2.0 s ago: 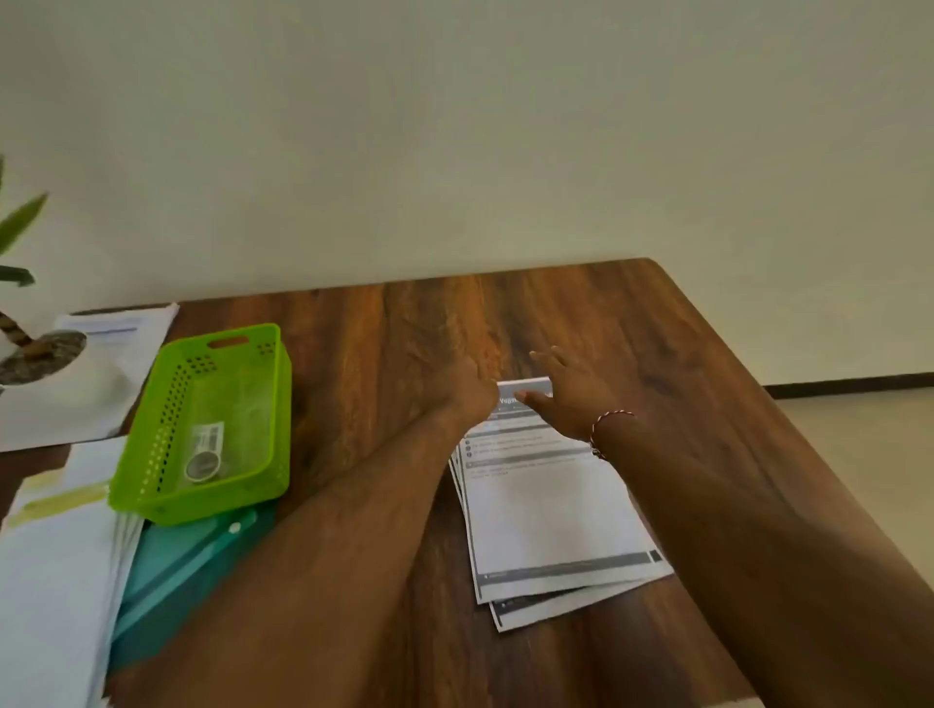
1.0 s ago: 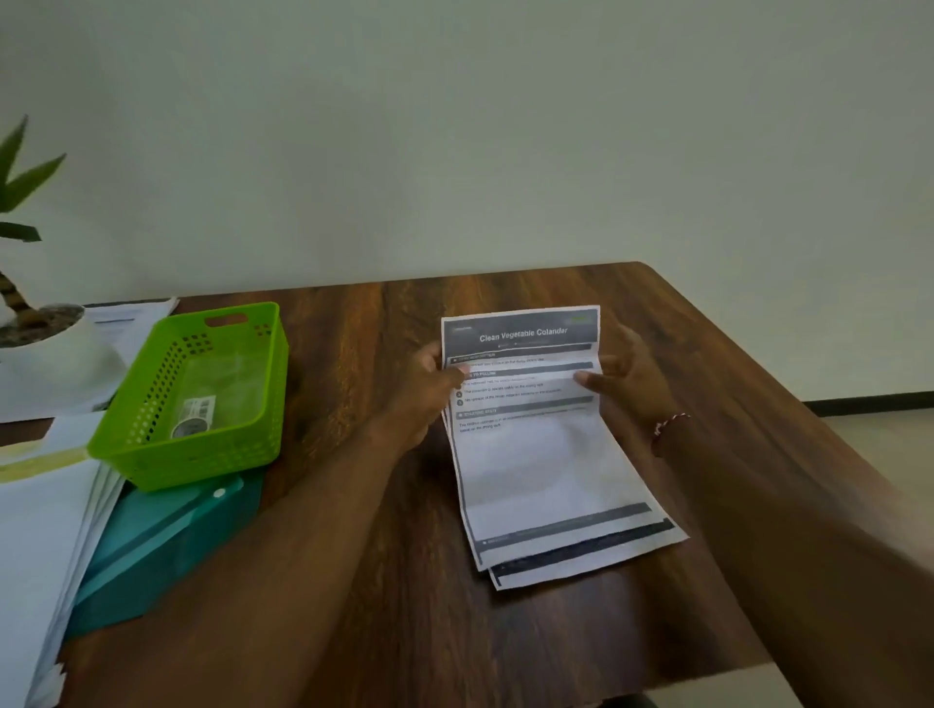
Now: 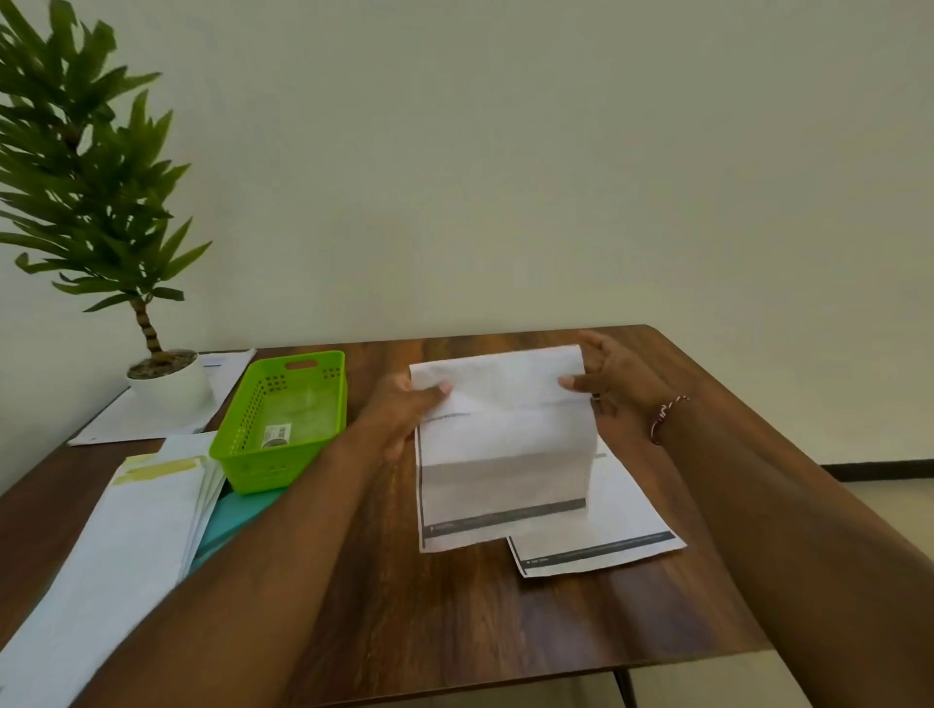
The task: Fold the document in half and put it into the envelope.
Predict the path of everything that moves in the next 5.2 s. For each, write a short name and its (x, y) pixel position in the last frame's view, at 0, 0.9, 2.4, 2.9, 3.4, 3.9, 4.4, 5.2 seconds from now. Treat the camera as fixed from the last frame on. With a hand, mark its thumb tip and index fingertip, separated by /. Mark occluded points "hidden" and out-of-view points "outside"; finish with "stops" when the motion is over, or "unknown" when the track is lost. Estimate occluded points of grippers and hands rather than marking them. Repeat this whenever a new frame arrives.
printed sheet with grey header: (504, 445) (499, 405) (359, 414) (277, 414) (357, 348) (404, 345) (402, 352) (412, 365)
long white envelope: (117, 562) (117, 562) (146, 566) (146, 563) (196, 466) (238, 439) (240, 442) (267, 431)
left hand: (453, 383)/(449, 380) (441, 408)/(441, 395) (207, 531)/(83, 525) (94, 479)/(70, 485) (161, 382)/(179, 390) (214, 356)/(216, 384) (228, 354)/(232, 379) (246, 357)/(259, 374)
right hand: (561, 387)/(563, 348) (556, 403)/(556, 362) (412, 421)/(418, 407) (334, 416)/(339, 404) (416, 347)/(415, 347) (465, 340)/(466, 335) (467, 344)/(469, 341) (463, 345)/(460, 343)

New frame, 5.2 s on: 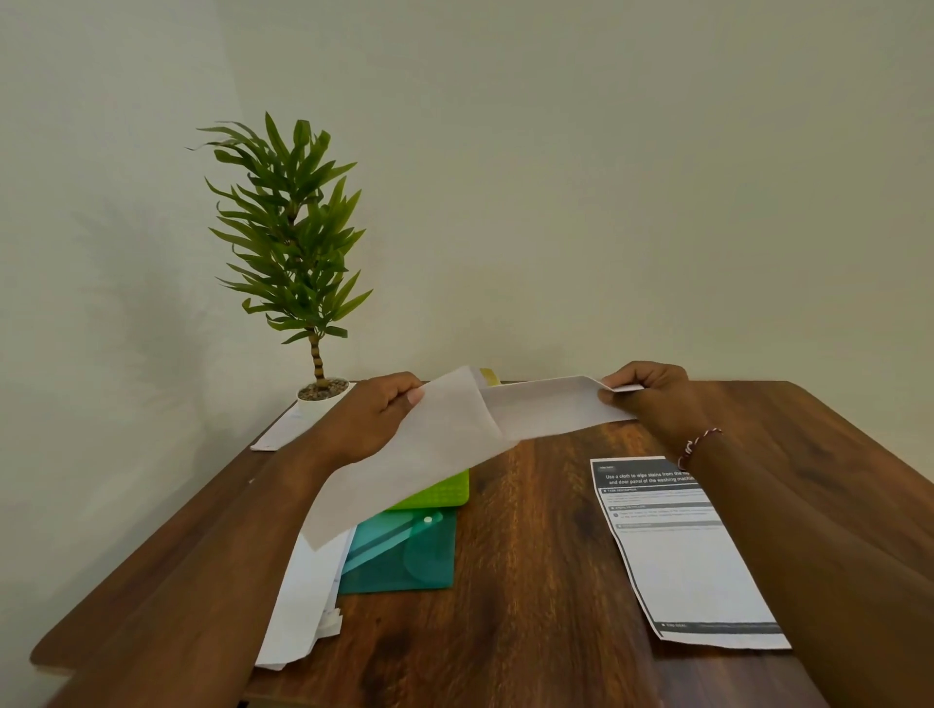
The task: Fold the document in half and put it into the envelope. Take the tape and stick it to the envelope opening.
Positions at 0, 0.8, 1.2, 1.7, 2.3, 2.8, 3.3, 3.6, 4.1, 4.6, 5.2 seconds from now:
long white envelope: (413, 455) (474, 455) (514, 481) (574, 537) (576, 563) (558, 564) (561, 635) (580, 625) (574, 604) stops
left hand: (420, 389)/(426, 405) (477, 380)/(475, 402) (485, 395)/(499, 399) (511, 397)/(529, 399) (583, 392)/(588, 419) (525, 449)/(527, 450) (538, 517)/(525, 500) (536, 513)/(531, 506) (414, 436)/(411, 433) (421, 460)/(414, 455) (475, 440)/(482, 433)
right hand: (602, 392)/(601, 389) (550, 382)/(550, 389) (563, 393)/(576, 344) (580, 384)/(575, 403) (571, 397)/(570, 398) (578, 459)/(578, 446) (571, 529)/(578, 517) (572, 518)/(575, 509) (514, 454)/(509, 461) (472, 444)/(465, 442) (496, 429)/(482, 422)

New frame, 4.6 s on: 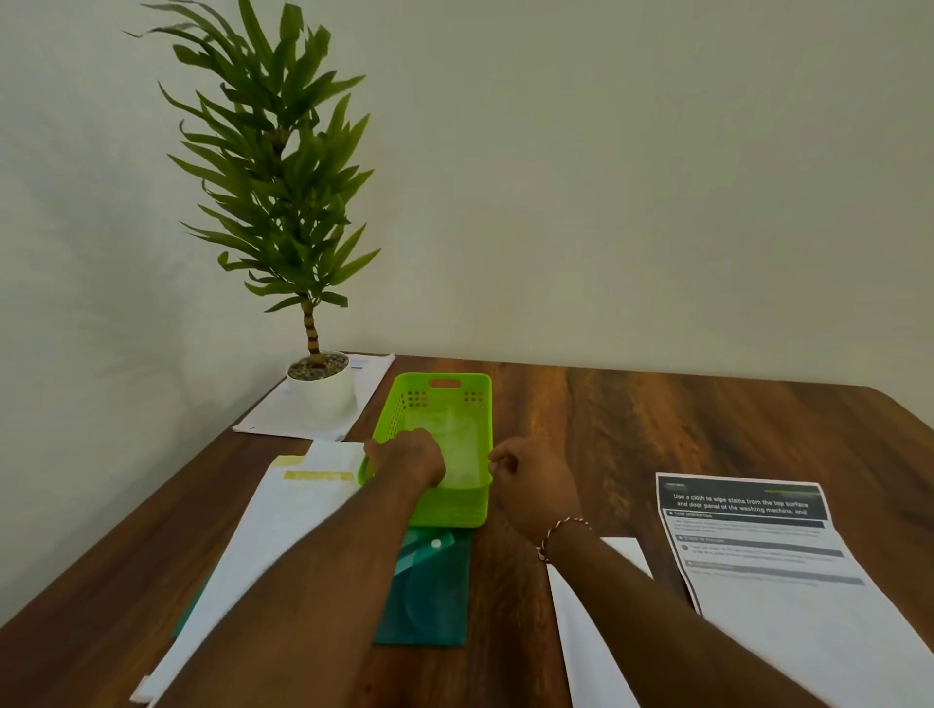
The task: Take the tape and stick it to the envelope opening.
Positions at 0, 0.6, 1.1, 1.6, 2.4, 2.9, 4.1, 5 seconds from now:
long white envelope: (591, 642) (591, 642) (591, 642) (591, 642) (591, 642) (667, 692) (671, 624) (670, 625)
small stamp-like piece of tape: hidden (518, 455) (517, 459) (558, 471) (609, 507) (632, 535) (556, 572) (555, 577)
left hand: (431, 467)/(423, 458) (506, 462)/(515, 453) (507, 457)/(512, 449) (504, 440)/(489, 471) (601, 510)/(600, 493) (600, 605)/(588, 570) (567, 617)/(553, 609) (558, 616)/(552, 606)
right hand: (499, 460)/(489, 454) (536, 452)/(516, 438) (539, 442)/(528, 445) (562, 471)/(559, 455) (609, 497)/(615, 468) (628, 522)/(627, 526) (563, 557)/(582, 560) (561, 561)/(578, 563)

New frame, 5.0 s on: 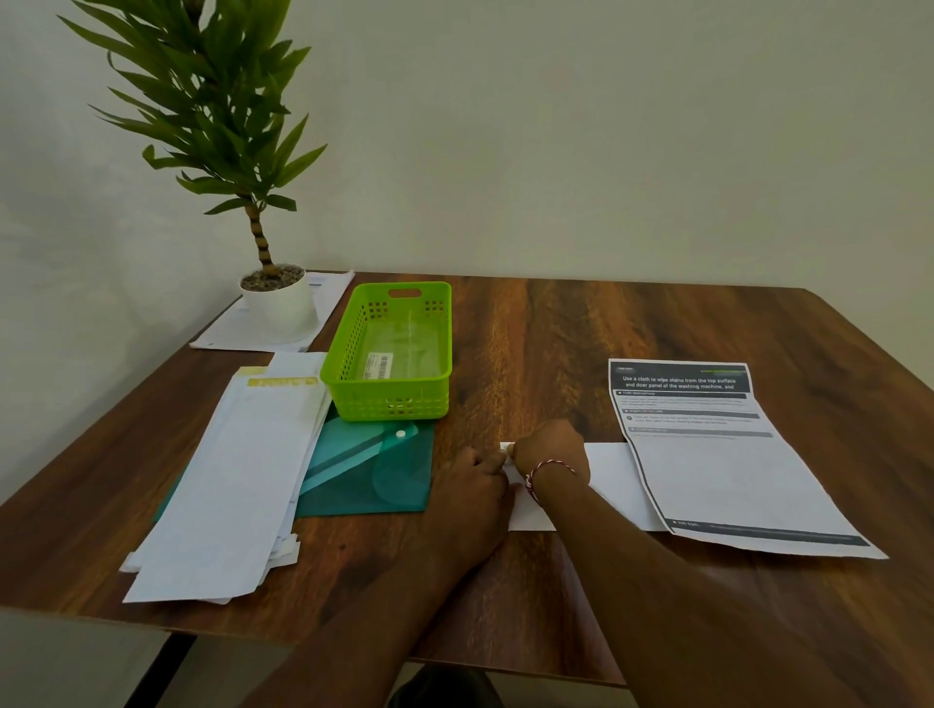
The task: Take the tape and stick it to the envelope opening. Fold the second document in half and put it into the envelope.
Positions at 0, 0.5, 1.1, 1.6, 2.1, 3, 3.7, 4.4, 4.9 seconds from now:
printed sheet with black header: (718, 458) (718, 458) (718, 458) (718, 458) (718, 458) (718, 458) (744, 456) (631, 351) (588, 360)
long white envelope: (607, 485) (607, 486) (606, 482) (586, 494) (586, 490) (670, 557) hidden hidden hidden
small stamp-like piece of tape: (509, 454) (508, 454) (513, 451) (516, 458) (510, 450) (536, 423) (570, 409) hidden hidden
left hand: (511, 482)/(507, 477) (509, 481)/(506, 480) (513, 470)/(495, 480) (508, 448)/(494, 458) (520, 458)/(503, 447) (563, 478)/(558, 437) (672, 417)/(669, 408) (562, 264)/(558, 245) (500, 256)/(509, 231)
right hand: (515, 441)/(531, 443) (515, 443)/(533, 443) (515, 443)/(539, 438) (527, 457)/(538, 445) (524, 441)/(543, 442) (605, 411)/(605, 415) (696, 443)/(695, 436) (722, 273)/(726, 250) (685, 272)/(674, 241)

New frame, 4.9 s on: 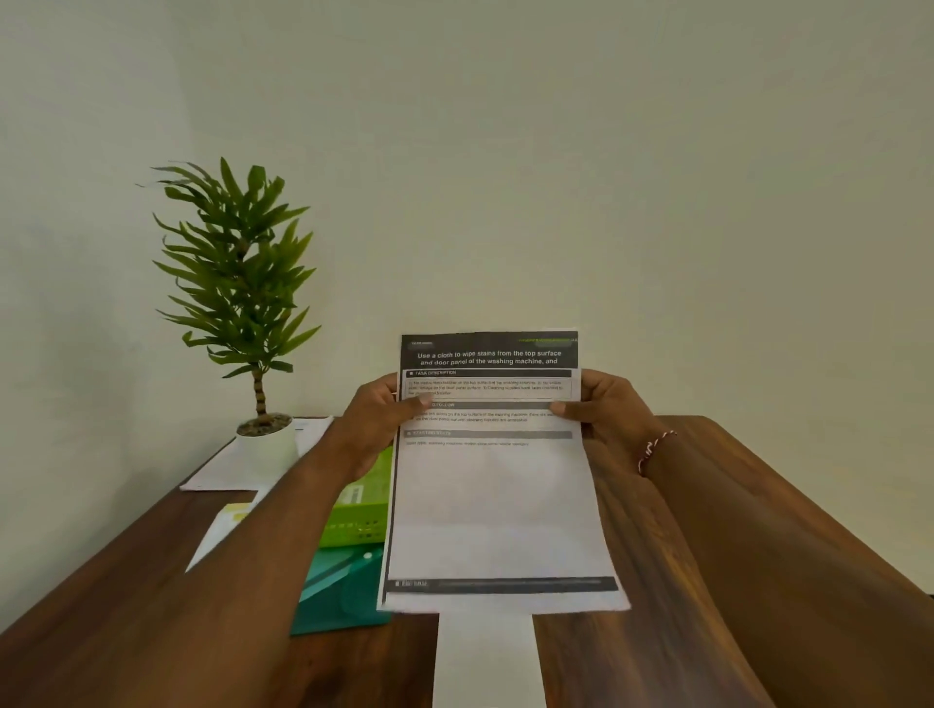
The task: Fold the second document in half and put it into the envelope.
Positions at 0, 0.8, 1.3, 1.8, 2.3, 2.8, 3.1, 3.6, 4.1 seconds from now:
printed sheet with black header: (496, 470) (491, 507) (499, 519) (503, 515) (505, 505) (526, 500) (523, 488) (524, 471) (516, 458)
left hand: (434, 404)/(440, 389) (424, 413)/(433, 390) (434, 422)/(447, 414) (423, 386)/(443, 395) (457, 438)/(452, 416) (437, 424)/(445, 413) (440, 414)/(465, 436) (463, 445)/(452, 422) (449, 431)/(456, 442)
right hand: (552, 409)/(544, 391) (547, 402)/(535, 387) (551, 426)/(543, 410) (574, 427)/(549, 417) (551, 441)/(557, 409) (576, 433)/(568, 425) (585, 434)/(580, 440) (564, 437)/(566, 414) (582, 436)/(567, 441)

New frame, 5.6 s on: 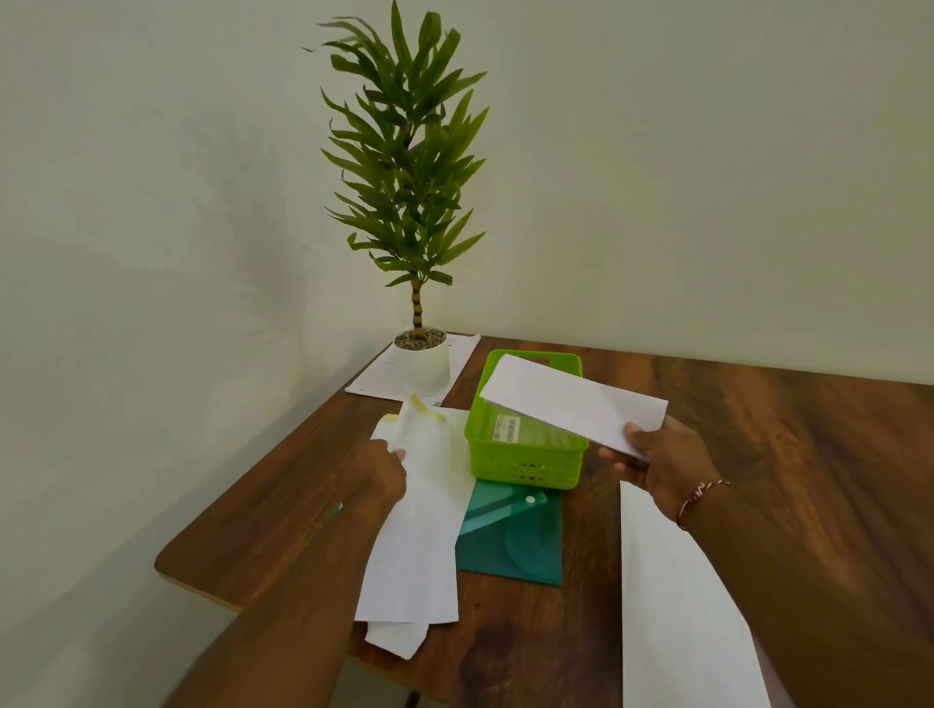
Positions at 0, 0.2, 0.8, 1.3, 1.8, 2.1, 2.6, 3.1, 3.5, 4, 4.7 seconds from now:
printed sheet with black header: (574, 404) (567, 397) (708, 348) (809, 375) (788, 390) (769, 420) (797, 410) hidden hidden hidden hidden
long white envelope: (412, 518) (421, 496) (602, 470) (720, 489) (732, 489) (770, 501) outside outside hidden outside (756, 641)
left hand: (401, 445)/(375, 441) (409, 408)/(399, 408) (551, 342)/(533, 358) (607, 347)/(586, 369) (608, 347)/(586, 369) (633, 361)/(608, 377) (701, 373)/(675, 397) (710, 382)/(709, 401) (732, 405)/(766, 411) (756, 431)/(754, 429) (655, 495)/(630, 496)
right hand: (625, 428)/(629, 414) (623, 419)/(626, 400) (796, 390)/(795, 371) outside/(919, 410) (901, 444)/(890, 418) (859, 437)/(844, 418) (817, 404)/(820, 399) (807, 398)/(837, 348) (872, 413)/(838, 421) (833, 419)/(842, 386) (715, 524)/(721, 514)

